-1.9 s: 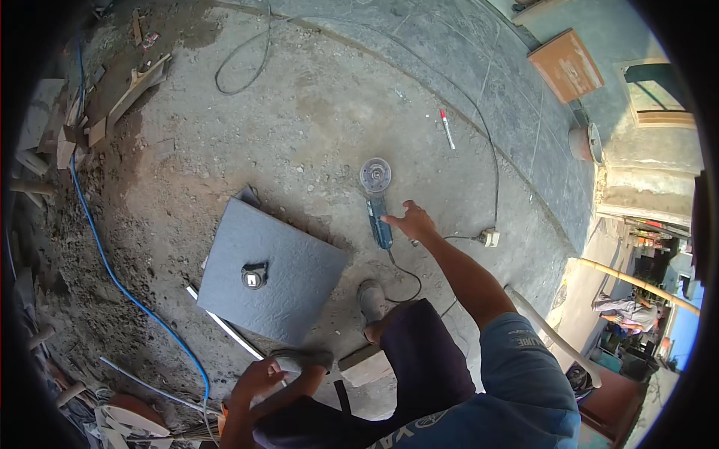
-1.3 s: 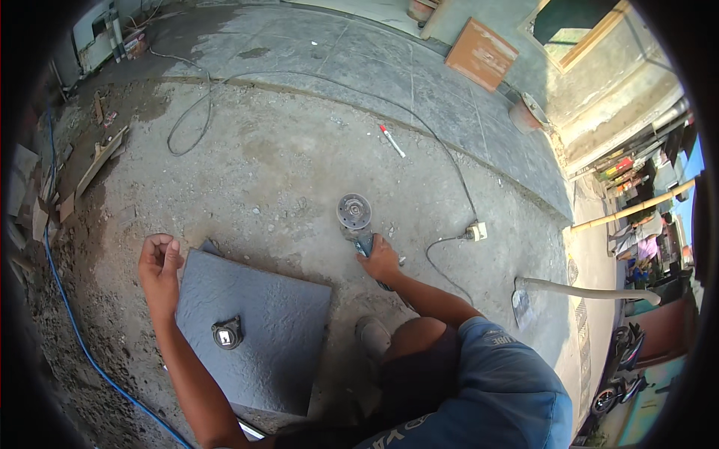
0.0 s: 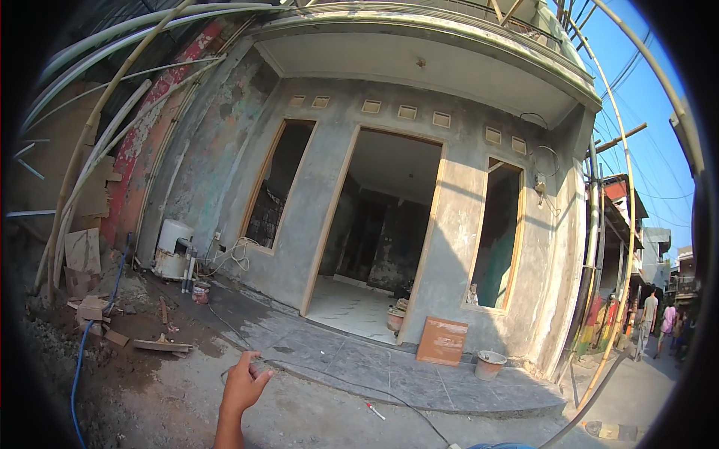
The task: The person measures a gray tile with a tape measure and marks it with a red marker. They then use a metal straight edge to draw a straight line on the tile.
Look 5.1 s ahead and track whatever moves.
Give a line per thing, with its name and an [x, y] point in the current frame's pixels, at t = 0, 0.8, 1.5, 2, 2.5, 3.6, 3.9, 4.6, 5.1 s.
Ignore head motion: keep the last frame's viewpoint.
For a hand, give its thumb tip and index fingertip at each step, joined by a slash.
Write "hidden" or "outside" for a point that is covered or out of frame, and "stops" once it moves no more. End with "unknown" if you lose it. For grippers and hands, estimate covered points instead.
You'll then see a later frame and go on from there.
white-barreled red marker: [376, 412] [376, 412] [376, 412] hidden hidden [307, 377] [317, 366] [305, 384] [284, 420]
red marker cap: [368, 405] [368, 405] [368, 405] hidden hidden hidden hidden [260, 362] [251, 365]
left hand: [269, 374]/[258, 357] [243, 392]/[242, 395] [218, 414]/[212, 414] [244, 445]/[233, 442] [222, 448]/[212, 445] [303, 384]/[293, 382] [314, 377]/[305, 377] [287, 374]/[288, 368] [280, 378]/[277, 364]
right hand: outside outside [351, 437]/[356, 435] unknown

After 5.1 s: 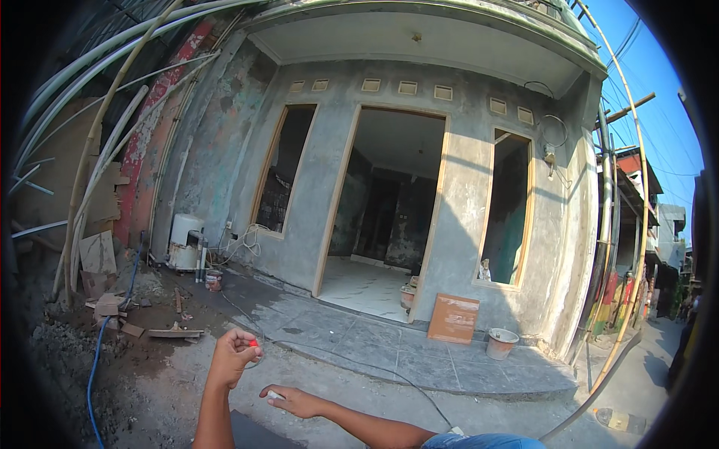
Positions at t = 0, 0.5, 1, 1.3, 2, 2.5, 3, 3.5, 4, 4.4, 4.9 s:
white-barreled red marker: [275, 395] [272, 374] [281, 376] [282, 370] [265, 391] [259, 399] [252, 408] [272, 396] [288, 392] [295, 391] [315, 388]
red marker cap: [253, 343] [248, 344] [261, 371] [259, 363] [235, 396] hidden hidden hidden [282, 385] [309, 370] [336, 401]
left hand: [259, 350]/[257, 338] [251, 345]/[246, 335] [277, 362]/[270, 354] [282, 361]/[274, 355] [262, 366]/[257, 366] [277, 384]/[278, 390] [272, 376]/[269, 383] [273, 376]/[259, 388] [281, 380]/[263, 384] [232, 355]/[215, 346] [234, 377]/[220, 371]
right hand: [269, 402]/[263, 396] [265, 379]/[256, 367] [278, 375]/[274, 359] [280, 370]/[282, 358] [267, 385]/[272, 386] [261, 410]/[264, 412] [256, 407]/[262, 410] [269, 394]/[272, 393] [272, 393]/[278, 395] [276, 384]/[282, 385] [295, 393]/[295, 389]

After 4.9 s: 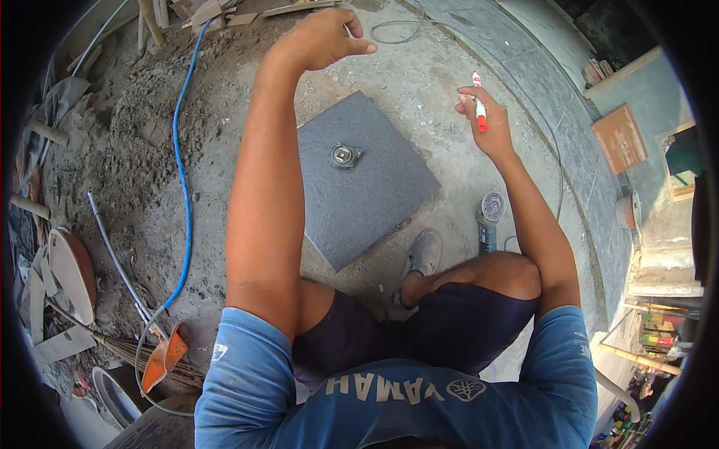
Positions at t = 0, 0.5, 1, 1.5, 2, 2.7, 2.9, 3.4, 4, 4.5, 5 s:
white-barreled red marker: [479, 101] [405, 141] [374, 139] [392, 115] [396, 106] [377, 94] [377, 94] [377, 95] [377, 95] [390, 86] [368, 72]
red marker cap: [482, 123] [405, 171] [373, 165] [408, 137] [395, 126] [368, 109] [369, 109] [367, 111] [369, 111] [395, 98] [394, 56]
tape measure with yellow blade: [344, 156] [344, 156] [347, 156] [364, 132] [344, 135] [319, 136] [319, 137] [300, 144] [301, 147] [301, 153] [301, 153]
left hand: [374, 49]/[351, 39] [347, 139]/[347, 121] [348, 175]/[349, 147] [360, 159]/[367, 141] [345, 140]/[343, 149] [323, 126]/[318, 134] [322, 126]/[317, 134] [306, 134]/[300, 140] stops
right hand: [459, 98]/[459, 92] [392, 152]/[393, 140] [357, 156]/[363, 140] [377, 124]/[380, 117] [373, 113]/[380, 105] [360, 97]/[367, 92] [360, 98]/[367, 93] [358, 103]/[365, 93] [359, 103]/[365, 92] [382, 82]/[387, 76] [359, 72]/[354, 71]

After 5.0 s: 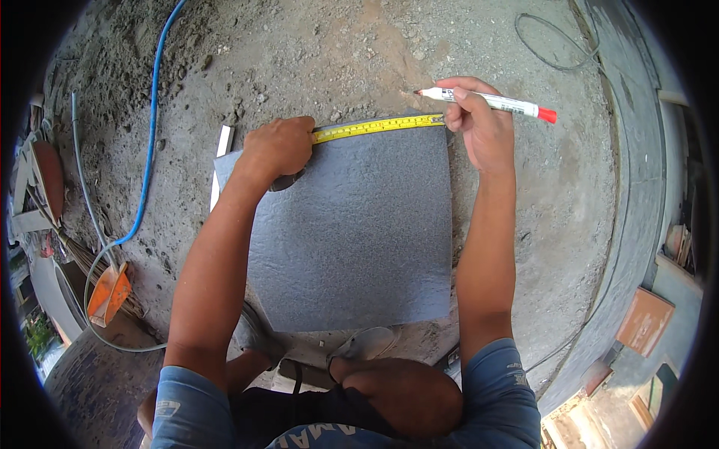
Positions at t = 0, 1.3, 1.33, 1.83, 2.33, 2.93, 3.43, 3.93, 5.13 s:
white-barreled red marker: [480, 100] [409, 73] [409, 73] [407, 72] [410, 72] [412, 74] [413, 75] [453, 84] [491, 316]
red marker cap: [547, 114] [432, 32] [431, 32] [427, 31] [433, 34] [437, 36] [438, 38] [504, 79] [480, 343]
tape measure with yellow blade: [286, 176] [283, 178] [283, 178] [280, 178] [281, 179] [282, 178] [282, 179] [283, 176] [320, 341]
left hand: [310, 136]/[300, 138] [307, 134]/[298, 137] [307, 134]/[297, 137] [306, 134]/[297, 137] [307, 135]/[297, 138] [308, 134]/[297, 138] [307, 135]/[298, 138] [308, 134]/[299, 137] [352, 322]/[347, 320]
right hand: [464, 89]/[455, 79] [383, 98]/[393, 99] [383, 98]/[393, 99] [382, 99]/[393, 101] [382, 98]/[393, 100] [383, 100]/[393, 100] [384, 101]/[393, 101] [411, 90]/[416, 88] [494, 297]/[498, 287]

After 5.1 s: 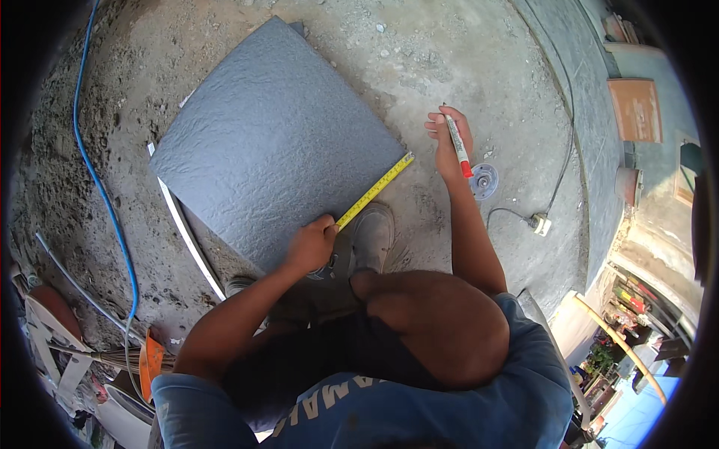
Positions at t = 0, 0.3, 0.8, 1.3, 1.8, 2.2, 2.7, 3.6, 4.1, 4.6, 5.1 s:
white-barreled red marker: [455, 137] [446, 141] [447, 145] [438, 144] [398, 155] [388, 151] stops
red marker cap: [466, 169] [457, 171] [457, 174] [476, 154] [418, 129] [400, 121] stops
tape measure with yellow blade: [320, 266] [325, 271] [322, 264] [319, 264] [310, 255] stops
right hand: [440, 116]/[440, 108] [430, 120]/[431, 110] [431, 124]/[431, 113] [412, 137]/[409, 129] [382, 179]/[380, 174] stops

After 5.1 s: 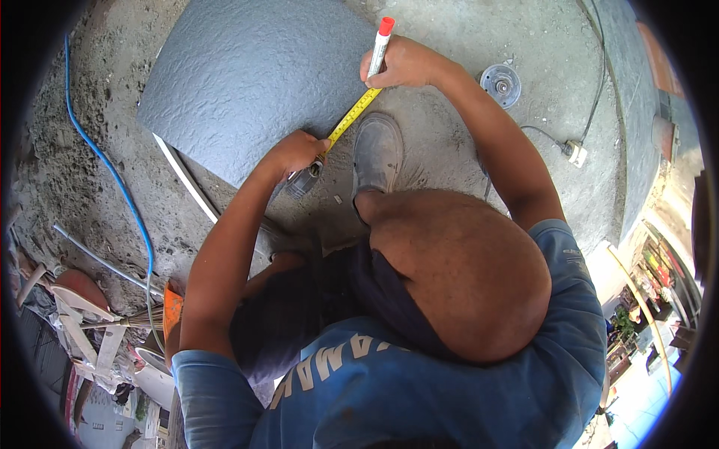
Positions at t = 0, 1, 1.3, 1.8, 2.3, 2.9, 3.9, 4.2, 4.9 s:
white-barreled red marker: [377, 57] [467, 37] [496, 30] [378, 58] [351, 46] [444, 20] [653, 376] [656, 300] [649, 356]
red marker cap: [386, 26] [491, 72] [505, 70] [385, 85] [374, 72] [408, 60] [644, 374] [647, 297] [640, 371]
tape measure with yellow blade: [303, 178] [312, 186] [312, 180] [304, 121] [337, 69] [452, 17] [656, 389] [660, 313] [650, 369]
left hand: [329, 143]/[322, 162] [338, 148]/[326, 163] [341, 143]/[331, 157] [293, 68]/[311, 76] outside outside outside [480, 9]/[456, 7] unknown
right hand: [373, 83]/[370, 80] [441, 9]/outside outside [349, 34]/[354, 23] [312, 46]/[304, 34] [428, 6]/[436, 4] unknown

